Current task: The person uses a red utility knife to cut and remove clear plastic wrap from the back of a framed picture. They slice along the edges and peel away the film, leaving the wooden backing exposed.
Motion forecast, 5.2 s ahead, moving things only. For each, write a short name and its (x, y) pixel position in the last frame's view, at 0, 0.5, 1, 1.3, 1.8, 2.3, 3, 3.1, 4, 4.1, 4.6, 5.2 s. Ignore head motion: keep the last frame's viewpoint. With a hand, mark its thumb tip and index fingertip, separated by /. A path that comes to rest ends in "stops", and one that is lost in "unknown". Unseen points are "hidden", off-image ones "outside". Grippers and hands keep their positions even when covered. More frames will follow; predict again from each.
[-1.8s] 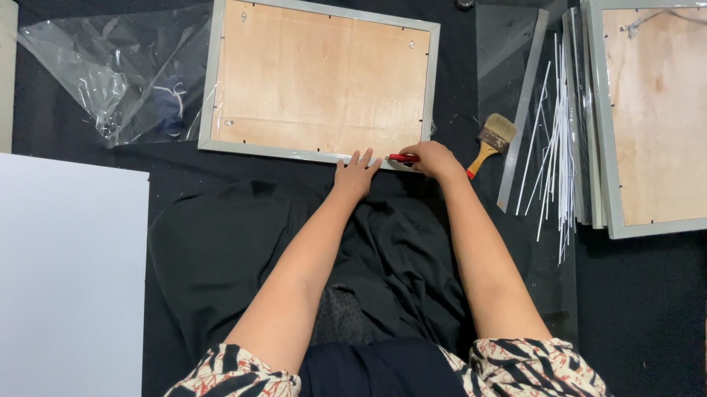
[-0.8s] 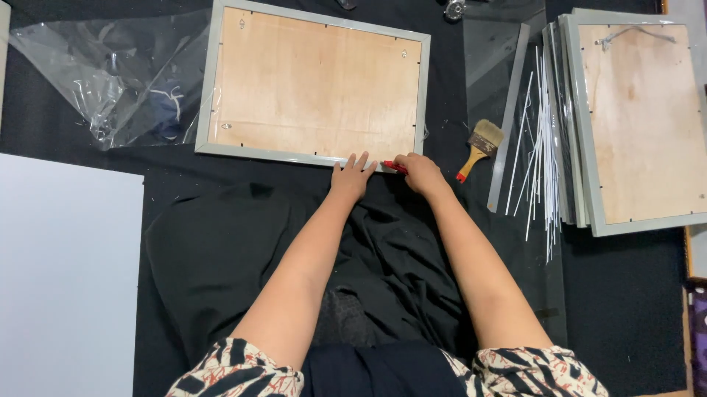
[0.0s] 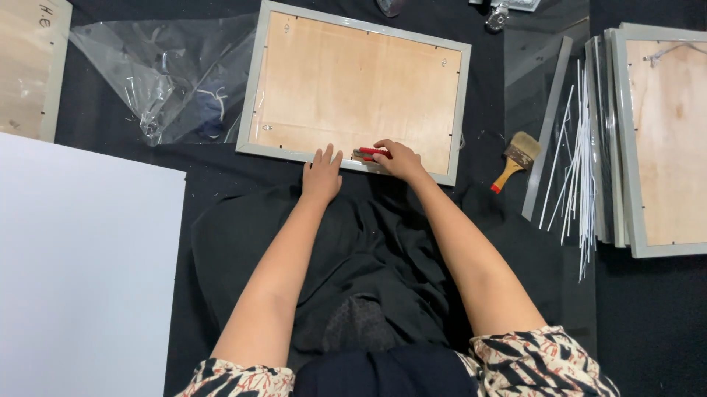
red utility knife: (377, 153) (372, 150) (362, 157) (366, 157) (365, 161) (365, 158) (308, 140) (307, 140) (296, 142) (301, 138) (293, 145) (285, 149)
left hand: (339, 178)/(340, 153) (339, 177)/(342, 153) (339, 178)/(342, 154) (339, 179)/(342, 154) (340, 180)/(342, 155) (336, 168)/(332, 150) (293, 167)/(281, 144) (290, 168)/(280, 144) (281, 168)/(279, 144) (281, 167)/(278, 143) (278, 166)/(279, 143) (251, 137)/(243, 116)
right hand: (373, 154)/(374, 145) (369, 150)/(368, 145) (371, 166)/(364, 156) (371, 165)/(365, 152) (370, 169)/(363, 158) (373, 166)/(367, 158) (305, 142)/(306, 134) (304, 141)/(305, 135) (301, 146)/(296, 135) (300, 141)/(298, 133) (301, 157)/(296, 143) (296, 163)/(292, 152)

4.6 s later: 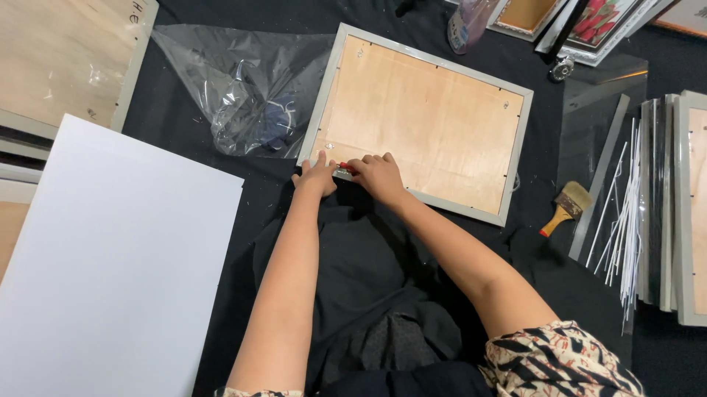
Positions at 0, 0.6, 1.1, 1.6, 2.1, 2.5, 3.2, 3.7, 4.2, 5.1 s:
red utility knife: (349, 167) (343, 171) (343, 176) (345, 152) (344, 153) (335, 143) (309, 141) (363, 108) (359, 90) (351, 77)
left hand: (330, 185)/(332, 162) (313, 156)/(307, 133) (326, 159)/(304, 140) (307, 148)/(307, 149) (303, 151)/(308, 149) (305, 153)/(308, 150) (310, 153)/(312, 152) (330, 139)/(305, 127) (332, 150)/(307, 124) (332, 150)/(309, 124)
right hand: (355, 180)/(352, 165) (351, 185)/(349, 175) (352, 189)/(348, 178) (338, 144)/(343, 139) (337, 146)/(339, 141) (331, 148)/(337, 140) (306, 130)/(317, 134) (360, 102)/(365, 94) (361, 82)/(361, 77) (350, 82)/(353, 74)

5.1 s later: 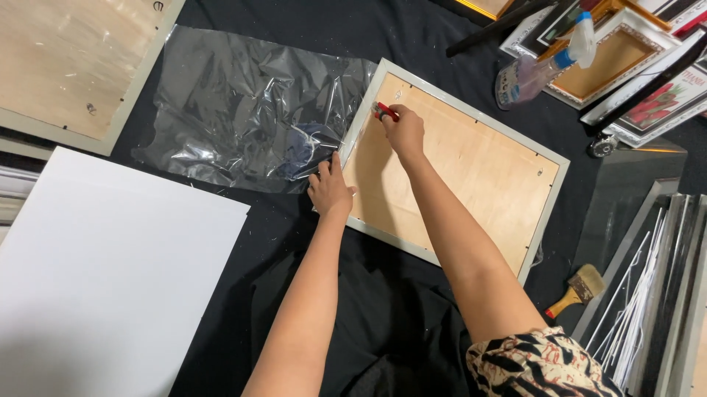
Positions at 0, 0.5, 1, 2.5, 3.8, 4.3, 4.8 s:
red utility knife: (388, 112) (385, 111) (357, 124) (423, 108) (417, 106) (420, 102) (429, 94)
right hand: (387, 118)/(390, 109) (382, 118)/(387, 108) (354, 109)/(367, 109) (425, 120)/(434, 104) (418, 120)/(428, 105) (421, 114)/(435, 112) (430, 102)/(447, 100)

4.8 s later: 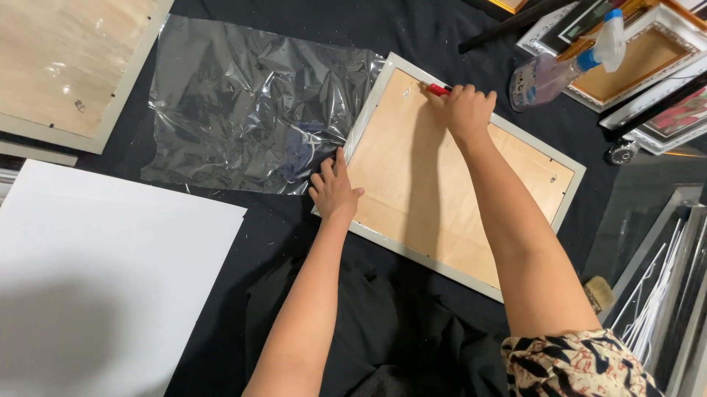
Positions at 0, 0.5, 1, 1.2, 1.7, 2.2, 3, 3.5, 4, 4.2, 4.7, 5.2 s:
red utility knife: (439, 90) (439, 88) (441, 86) (445, 87) (489, 168) (492, 146) (491, 139) (493, 132) (496, 131) (501, 126) (497, 126) (495, 123)
left hand: (361, 190)/(338, 151) (360, 187)/(337, 149) (360, 188)/(338, 148) (360, 186)/(338, 148) (363, 199)/(340, 150) (417, 233)/(408, 185) (429, 240)/(426, 201) stops
right hand: (439, 99)/(458, 97) (457, 90)/(463, 91) (450, 80)/(463, 88) (455, 90)/(466, 96) (489, 182)/(503, 170) (492, 157)/(500, 143) (492, 152)/(499, 136) (501, 141)/(507, 130) (506, 142)/(511, 128) (512, 129)/(517, 117) (507, 130)/(513, 121) (507, 122)/(510, 121)

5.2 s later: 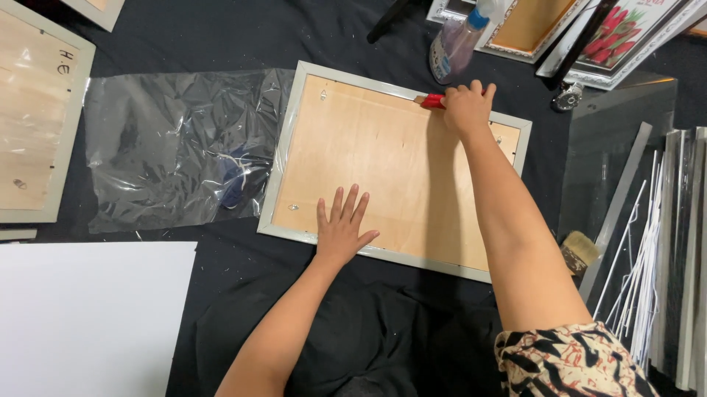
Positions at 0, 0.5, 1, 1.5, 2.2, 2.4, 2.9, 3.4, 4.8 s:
red utility knife: (435, 101) (473, 147) (508, 167) (499, 141) (498, 133) (498, 128) (502, 124) (503, 120) (496, 177)
left hand: (379, 232)/(368, 194) (381, 233)/(369, 195) (383, 238)/(384, 218) (398, 250)/(381, 220) stops
right hand: (445, 98)/(450, 95) (476, 153)/(487, 150) (509, 178)/(515, 163) (502, 152)/(505, 136) (501, 142)/(505, 129) (503, 137)/(505, 126) (517, 126)/(511, 118) (515, 122)/(510, 115) (497, 175)/(511, 164)

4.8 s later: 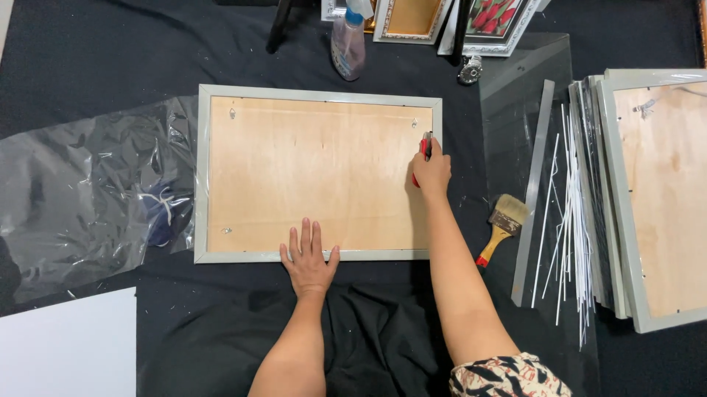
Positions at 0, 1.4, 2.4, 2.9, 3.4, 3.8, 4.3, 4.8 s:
red utility knife: (422, 158) (430, 152) (450, 154) (454, 154) (447, 164) (460, 158) (432, 232) (422, 226)
right hand: (421, 155)/(434, 142) (431, 138)/(431, 141) (451, 141)/(437, 144) (459, 144)/(444, 150) (447, 150)/(450, 144) (462, 145)/(464, 142) (430, 227)/(443, 213) (422, 227)/(433, 213)

